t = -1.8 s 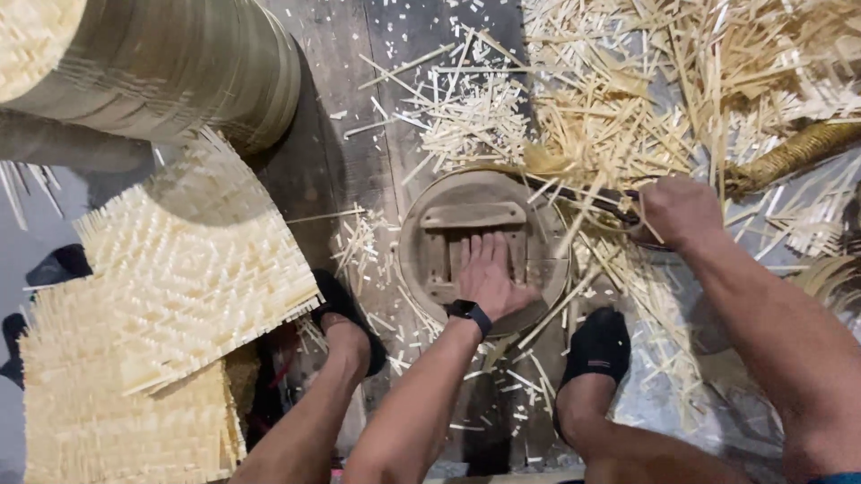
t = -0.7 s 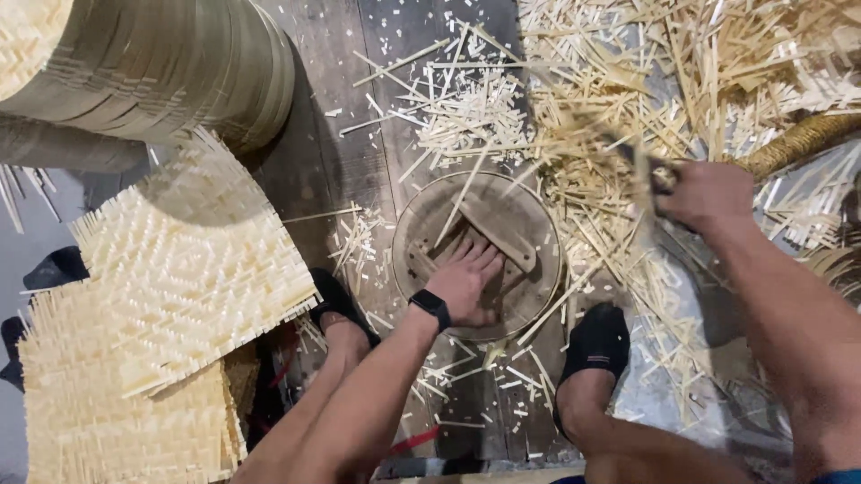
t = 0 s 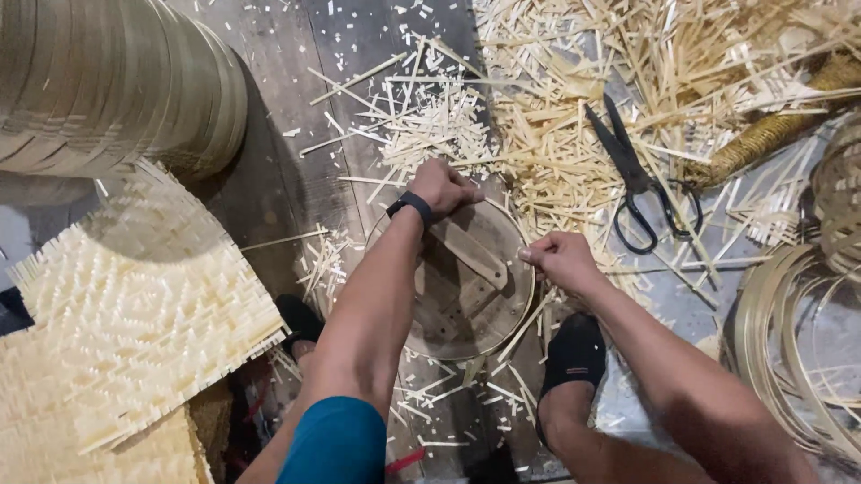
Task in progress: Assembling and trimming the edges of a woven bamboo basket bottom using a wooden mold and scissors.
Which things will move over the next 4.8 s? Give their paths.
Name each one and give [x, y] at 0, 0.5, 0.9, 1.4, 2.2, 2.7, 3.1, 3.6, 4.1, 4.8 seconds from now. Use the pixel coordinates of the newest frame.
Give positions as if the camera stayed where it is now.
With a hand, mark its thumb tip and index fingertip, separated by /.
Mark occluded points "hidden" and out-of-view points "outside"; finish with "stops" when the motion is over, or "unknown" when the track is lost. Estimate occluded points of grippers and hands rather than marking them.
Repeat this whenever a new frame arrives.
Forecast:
round wooden mold: [460, 280] [458, 270] [457, 267] [453, 260] [538, 303] [519, 237] [489, 241] [453, 246] stops
round woven bamboo basket: [455, 277] [458, 270] [456, 267] [454, 260] [363, 230] [406, 235] [439, 246] [467, 198] outside outside
left hand: [481, 195]/[471, 192] [382, 232]/[380, 233] [377, 269]/[378, 278] [424, 328]/[419, 324] [301, 243]/[300, 224] [295, 196]/[309, 209] [481, 246]/[464, 228] [409, 285]/[427, 260] outside [158, 187]/[4, 143]
right hand: [522, 252]/[530, 257] [530, 298]/[537, 294] [542, 281]/[545, 272] [532, 289]/[539, 294] [622, 245]/[578, 213] [577, 254]/[533, 262] [548, 315]/[554, 319] [557, 308]/[565, 313] stops

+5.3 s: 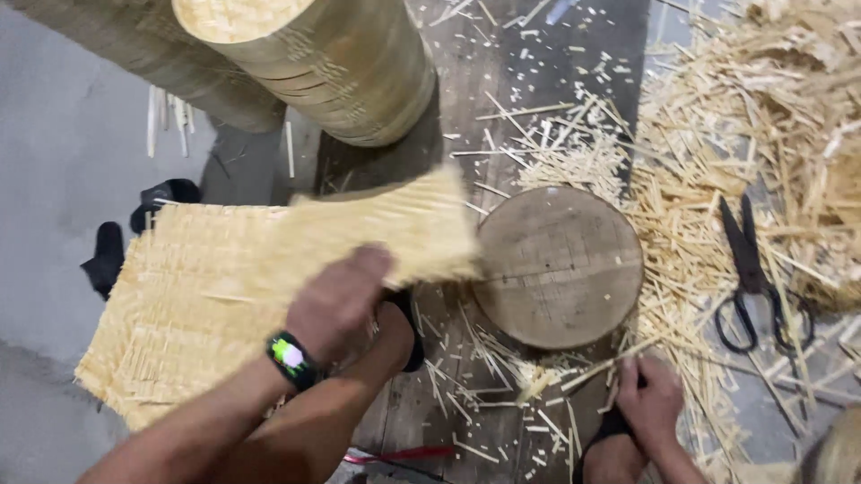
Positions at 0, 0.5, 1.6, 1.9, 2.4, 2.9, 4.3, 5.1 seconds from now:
woven bamboo mat: [363, 239] [564, 272] [565, 264] stops
bamboo hoop: hidden hidden hidden hidden outside outside [589, 237] [584, 257]
left hand: [366, 287]/[386, 255] [500, 265]/[503, 260] [482, 269]/[469, 252] [486, 267]/[469, 255] [484, 262]/[455, 241] [481, 242]/[443, 223] [464, 223]/[457, 260] [469, 197]/[467, 227]
right hand: [625, 362]/[626, 365] [647, 305]/[649, 297] [553, 319]/[562, 275] [622, 320]/[635, 287] outside outside [770, 206]/[704, 237] [757, 241]/[713, 263]

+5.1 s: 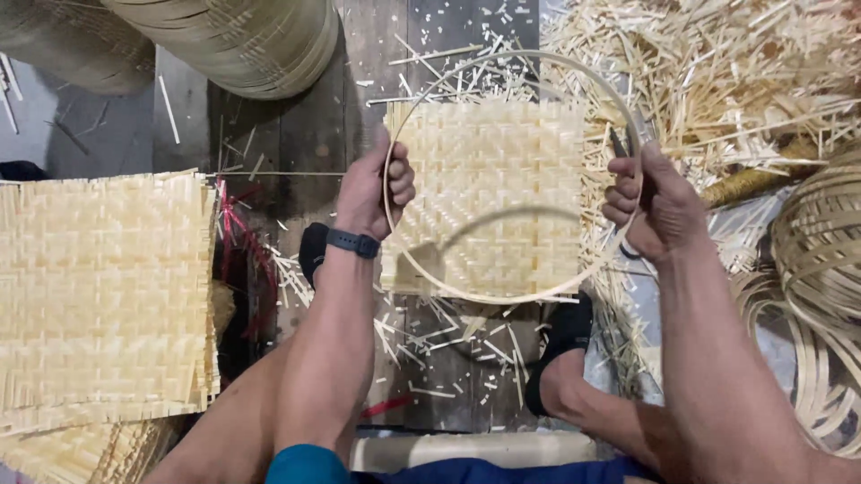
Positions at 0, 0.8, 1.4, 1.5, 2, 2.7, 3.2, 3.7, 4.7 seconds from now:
woven bamboo mat: [484, 198] [484, 198] [484, 198] [484, 198] [484, 198] [484, 198] [491, 181] [486, 184] [484, 205]
bamboo hoop: [513, 176] [495, 194] [481, 192] [485, 192] [487, 192] [487, 198] [491, 192] [485, 186] [484, 206]
left hand: [389, 126]/[391, 160] [373, 160]/[386, 177] [392, 195]/[387, 174] [397, 197]/[392, 173] [406, 201]/[397, 186] [405, 205]/[399, 199] [480, 126]/[479, 105] [480, 108]/[475, 111] [427, 144]/[418, 163]
right hand: [653, 141]/[618, 168] [576, 179]/[574, 139] [565, 194]/[561, 167] [564, 193]/[561, 172] [568, 190]/[575, 180] [570, 196]/[575, 190] [447, 276]/[445, 233] [498, 116]/[494, 111] [545, 132]/[540, 165]

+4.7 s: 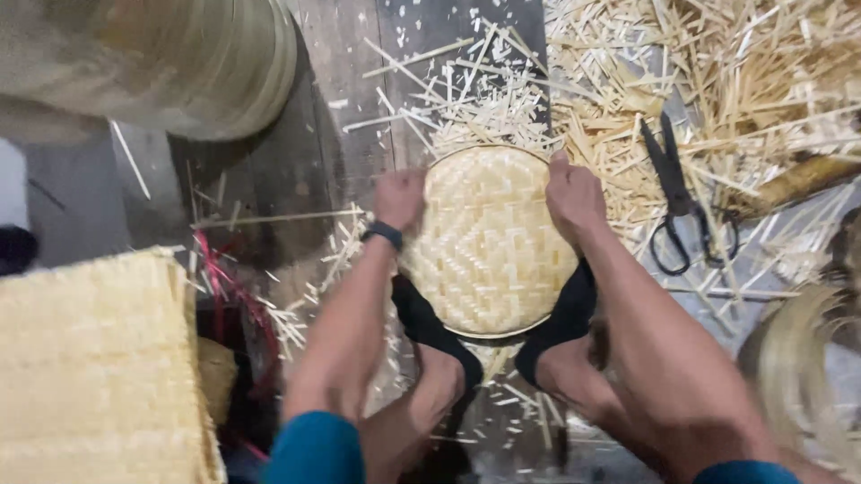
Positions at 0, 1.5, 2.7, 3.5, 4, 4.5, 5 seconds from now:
black scissors: [679, 202] [679, 202] [584, 239] [567, 199] [566, 197] [578, 198] [583, 210]
round wooden mold: hidden [497, 245] [481, 244] [480, 254] [473, 254] [475, 252] [469, 258]
woven bamboo mat: [490, 239] [499, 246] [482, 248] [482, 256] [475, 255] [477, 253] [471, 259]
bamboo hoop: [490, 241] [497, 245] [481, 247] [480, 254] [473, 254] [475, 252] [469, 258]
left hand: [418, 172]/[410, 191] [350, 212]/[404, 225] [535, 253]/[510, 207] [521, 289]/[523, 227] [481, 312]/[523, 259] [517, 293]/[489, 234] [480, 319]/[493, 257]
right hand: [556, 153]/[554, 187] [616, 198]/[574, 211] [597, 274]/[623, 267] [586, 236]/[626, 216] [602, 213]/[622, 206] [607, 225]/[628, 217] [621, 236]/[636, 222]

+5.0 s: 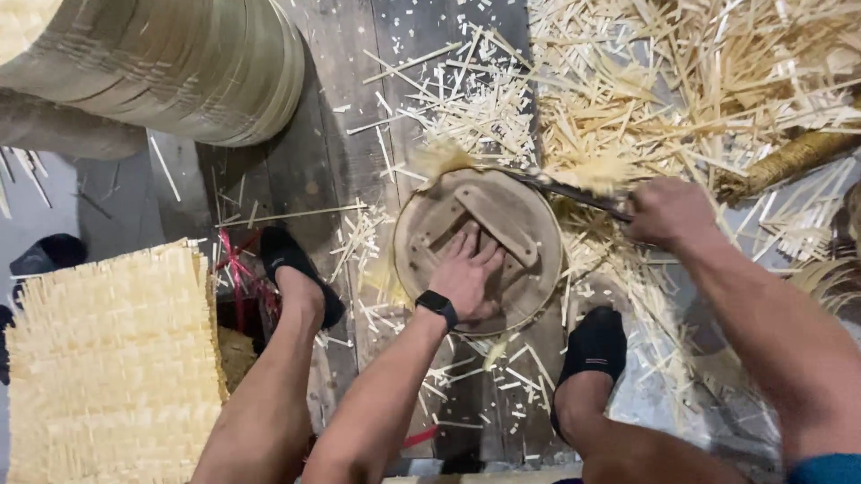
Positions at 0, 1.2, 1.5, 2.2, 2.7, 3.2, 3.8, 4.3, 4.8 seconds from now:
black scissors: [592, 200] [538, 186] [581, 204] [548, 189] [547, 182] [553, 186] [540, 185] [669, 190] [721, 138]
left hand: [490, 308]/[500, 248] [524, 287]/[504, 216] [502, 309]/[516, 244] [534, 268]/[487, 223] [526, 297]/[496, 238] [484, 315]/[498, 262] [468, 327]/[499, 275] [491, 220]/[481, 220] [479, 189]/[474, 171]
right hand: [631, 224]/[646, 209] [565, 215]/[606, 202] [613, 231]/[629, 210] [578, 213]/[599, 195] [581, 207]/[600, 198] [591, 207]/[612, 194] [574, 201]/[593, 185] [667, 229]/[701, 239] [729, 156]/[748, 171]

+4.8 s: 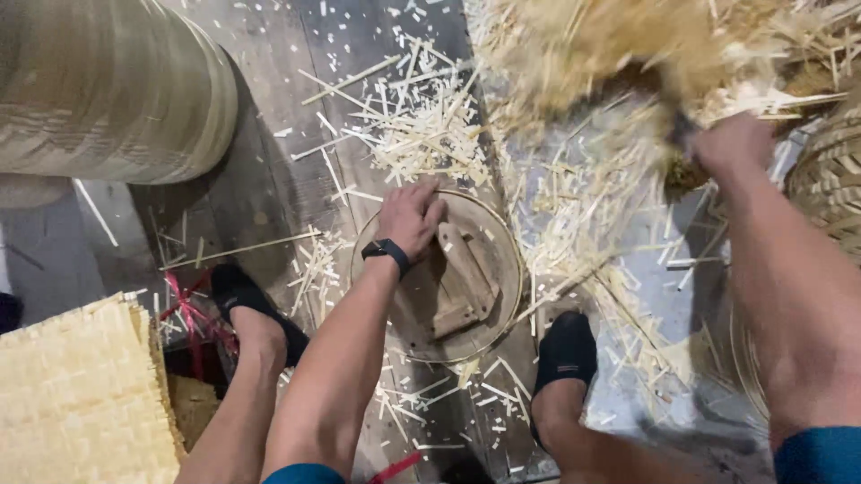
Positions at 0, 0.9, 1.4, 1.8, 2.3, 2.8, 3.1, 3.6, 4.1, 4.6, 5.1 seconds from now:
black scissors: [677, 124] [613, 198] stops
round wooden mold: [441, 274] [447, 275] [447, 269] [452, 267] [457, 237] [454, 237] [494, 241] [503, 238] [477, 234] [451, 231] [451, 231]
woven bamboo mat: [441, 274] [447, 275] [447, 270] [452, 267] [457, 237] [433, 234] [445, 207] [385, 218] [431, 234] [148, 10] outside
bamboo hoop: [441, 274] [447, 275] [447, 270] [452, 267] [457, 237] [433, 234] [445, 207] [385, 218] [431, 234] [148, 10] outside
left hand: [440, 198]/[435, 179] [476, 191]/[459, 193] [379, 229]/[377, 232] [380, 301]/[385, 305] [417, 302]/[421, 306] [406, 289]/[386, 290] [422, 276]/[398, 232] [252, 196]/[272, 228] [531, 296]/[502, 248] [205, 160]/[202, 139] outside
right hand: [687, 141]/[707, 155] [519, 251]/[527, 258] [525, 280]/[530, 278] [525, 296]/[531, 294] [534, 266]/[539, 265] [472, 263]/[474, 237] [563, 208]/[500, 201] [553, 237]/[506, 241] [533, 328]/[542, 333] [537, 316]/[547, 316] [547, 315]/[557, 317]

